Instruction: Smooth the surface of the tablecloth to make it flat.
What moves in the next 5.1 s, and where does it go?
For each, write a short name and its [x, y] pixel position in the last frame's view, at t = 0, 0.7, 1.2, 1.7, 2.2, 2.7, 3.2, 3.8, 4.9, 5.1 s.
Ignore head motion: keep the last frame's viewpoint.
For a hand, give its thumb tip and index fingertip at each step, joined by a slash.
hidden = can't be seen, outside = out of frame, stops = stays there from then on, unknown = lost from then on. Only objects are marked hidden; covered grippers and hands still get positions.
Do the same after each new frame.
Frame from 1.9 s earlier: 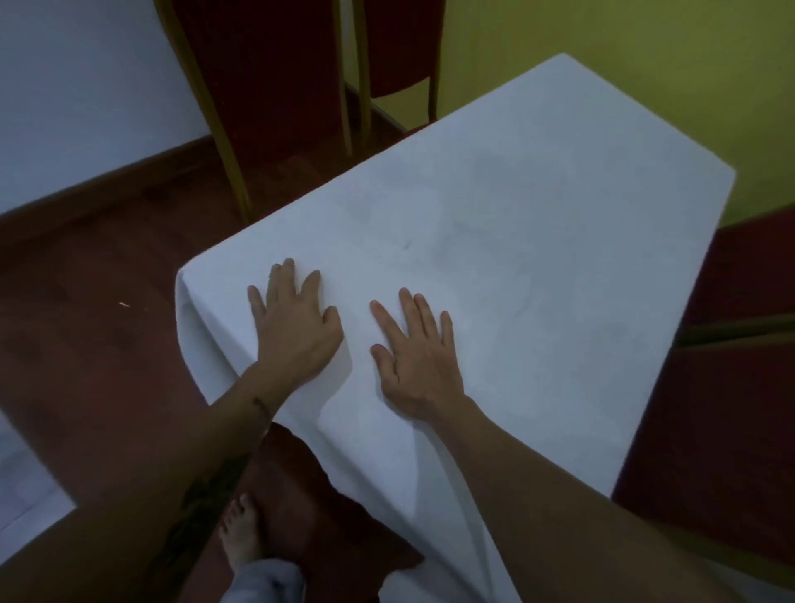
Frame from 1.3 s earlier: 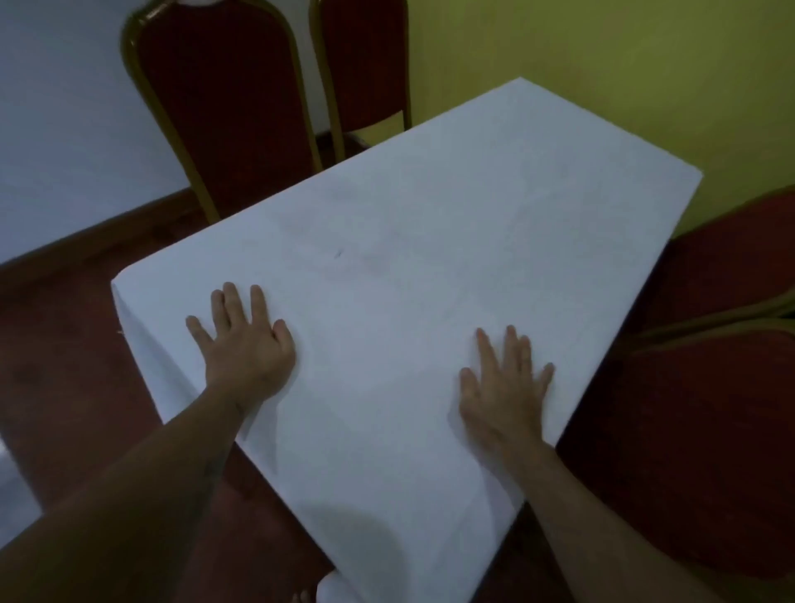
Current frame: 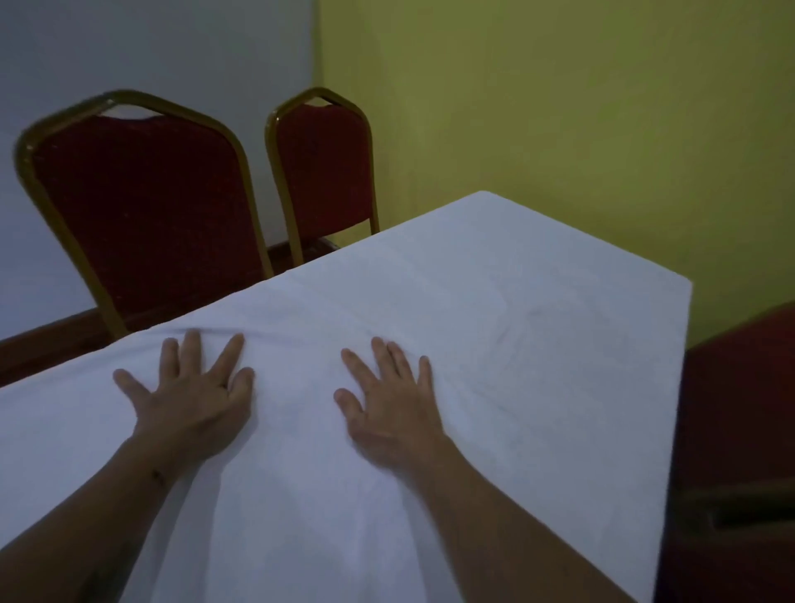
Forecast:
white tablecloth: [397, 385] [414, 363] [419, 373] [424, 370] [423, 365] [395, 350] [393, 351] [415, 343] [461, 356] [452, 365]
left hand: [248, 364]/[237, 328] [299, 331]/[264, 294] [303, 330]/[271, 295] [313, 319]/[280, 291] [295, 319]/[278, 290] [301, 320]/[279, 291] [303, 316]/[281, 287] [349, 280]/[334, 258] [446, 305]/[438, 289] [468, 339]/[463, 323]
right hand: [344, 388]/[351, 345] [556, 363]/[567, 341] [397, 314]/[398, 291] [591, 338]/[596, 322] [335, 326]/[326, 302] [420, 281]/[422, 265] [395, 273]/[396, 255] [459, 284]/[463, 267] [611, 360]/[616, 341] [639, 367]/[647, 351]

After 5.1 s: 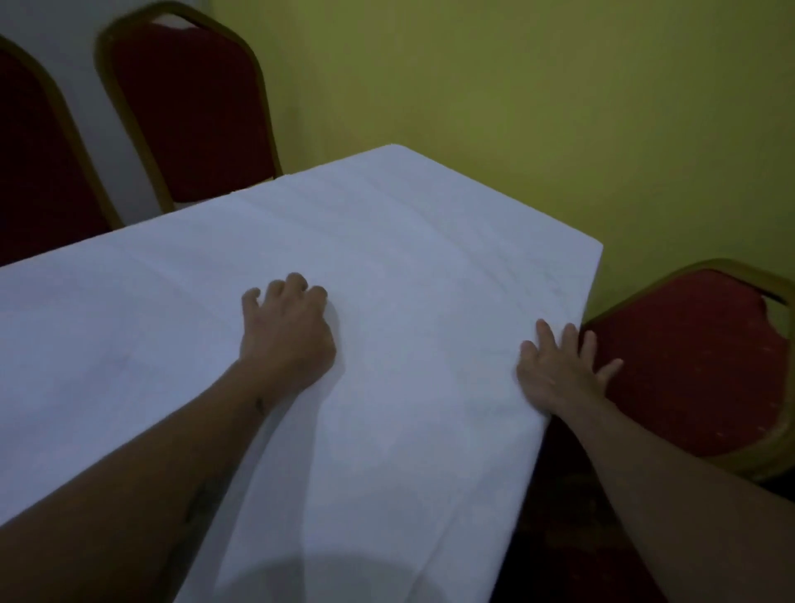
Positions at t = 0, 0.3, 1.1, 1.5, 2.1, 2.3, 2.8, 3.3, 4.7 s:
white tablecloth: [304, 354] [296, 355] [263, 373] [346, 341] [404, 296] [392, 294] [400, 300] [408, 288] [365, 260]
left hand: [316, 322]/[317, 301] [355, 338]/[328, 305] [373, 368]/[325, 322] [370, 354]/[322, 336] [421, 291]/[380, 266] [425, 290]/[381, 264] [420, 291]/[378, 267] [407, 258]/[374, 251] [298, 208]/[280, 200]
right hand: [526, 345]/[539, 324] [398, 349]/[394, 309] [486, 334]/[495, 309] [418, 328]/[401, 294] [527, 268]/[521, 247] [541, 257]/[539, 242] [470, 265]/[458, 242] [504, 238]/[502, 226] [347, 204]/[323, 190]

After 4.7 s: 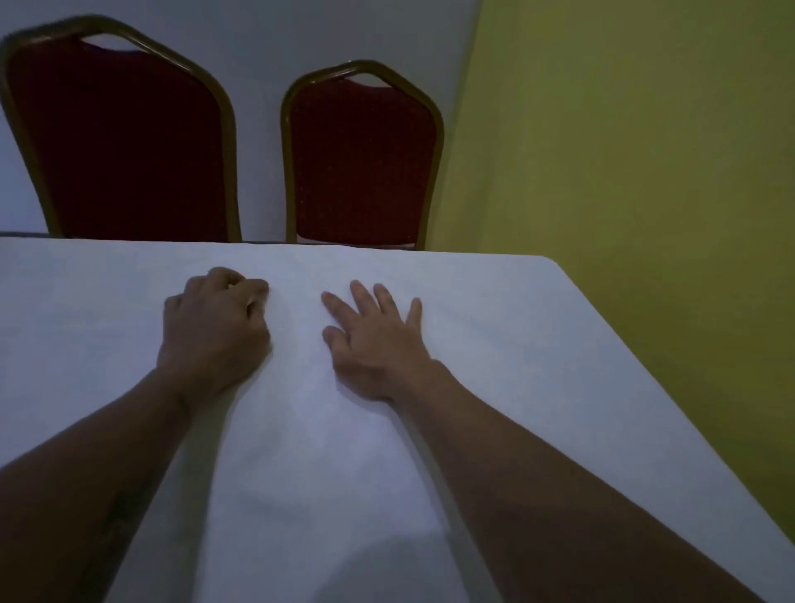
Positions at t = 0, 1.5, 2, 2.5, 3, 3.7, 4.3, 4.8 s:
white tablecloth: [323, 410] [358, 419] [401, 450] [484, 481] [541, 532] [630, 567] [623, 584] [546, 565]
left hand: [257, 298]/[260, 280] [306, 297]/[285, 265] [502, 463]/[493, 406] [564, 504]/[528, 425] outside outside outside outside
right hand: [331, 322]/[329, 289] [562, 346]/[568, 321] [574, 503]/[576, 437] outside outside outside outside outside

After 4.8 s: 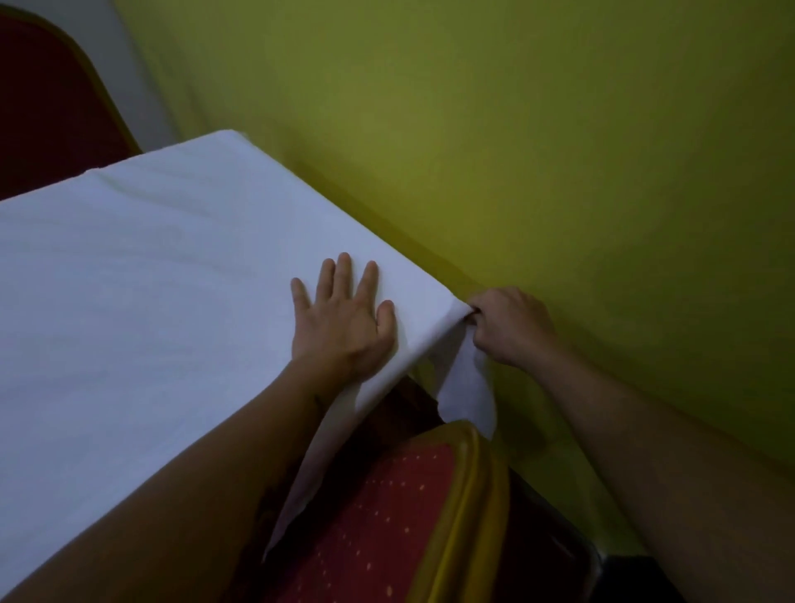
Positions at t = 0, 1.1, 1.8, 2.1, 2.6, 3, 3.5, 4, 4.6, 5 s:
white tablecloth: [174, 311] [75, 353] [9, 371] outside [6, 349] [16, 336] outside outside outside outside
left hand: [385, 300]/[369, 259] [260, 300]/[246, 263] outside outside outside outside outside outside outside outside
right hand: [475, 315]/[479, 321] [397, 285]/[419, 252] [174, 262]/[176, 231] [187, 233]/[201, 204] [34, 219]/[37, 195] [206, 168]/[227, 155] outside [148, 250]/[172, 225] outside/[25, 321] [221, 325]/[255, 287]

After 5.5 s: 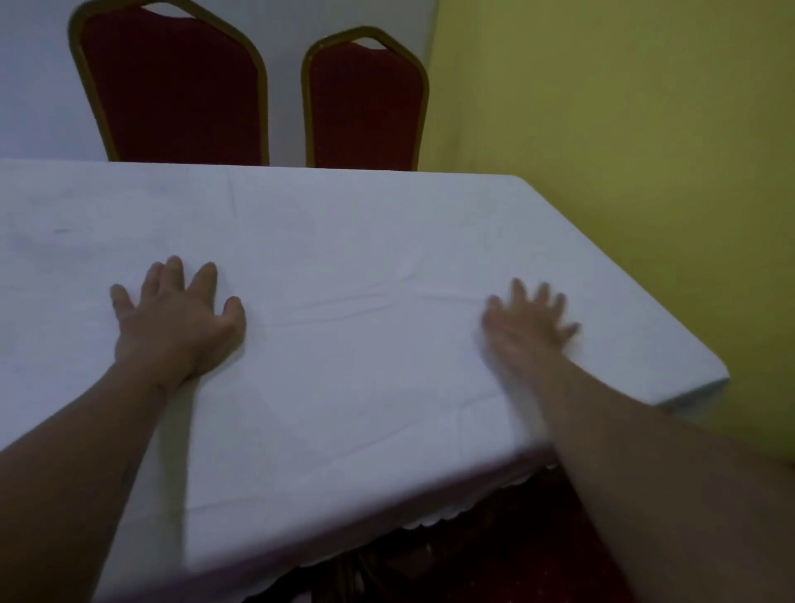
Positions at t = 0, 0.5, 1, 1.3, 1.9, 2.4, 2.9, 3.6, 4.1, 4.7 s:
white tablecloth: [311, 317] [301, 305] [230, 295] [180, 308] [96, 319] [56, 321] [95, 314] [87, 307] [71, 287] [71, 266]
left hand: [235, 298]/[209, 264] [237, 301]/[214, 261] [196, 326]/[220, 282] [59, 330]/[75, 283] [8, 346]/[36, 294] outside outside outside outside outside
right hand: [498, 300]/[520, 285] [446, 332]/[469, 306] [313, 321]/[344, 285] [325, 357]/[359, 322] [155, 345]/[194, 300] [333, 368]/[385, 353] [56, 316]/[94, 272] [192, 294]/[226, 265] [131, 302]/[184, 273] [97, 310]/[155, 275]

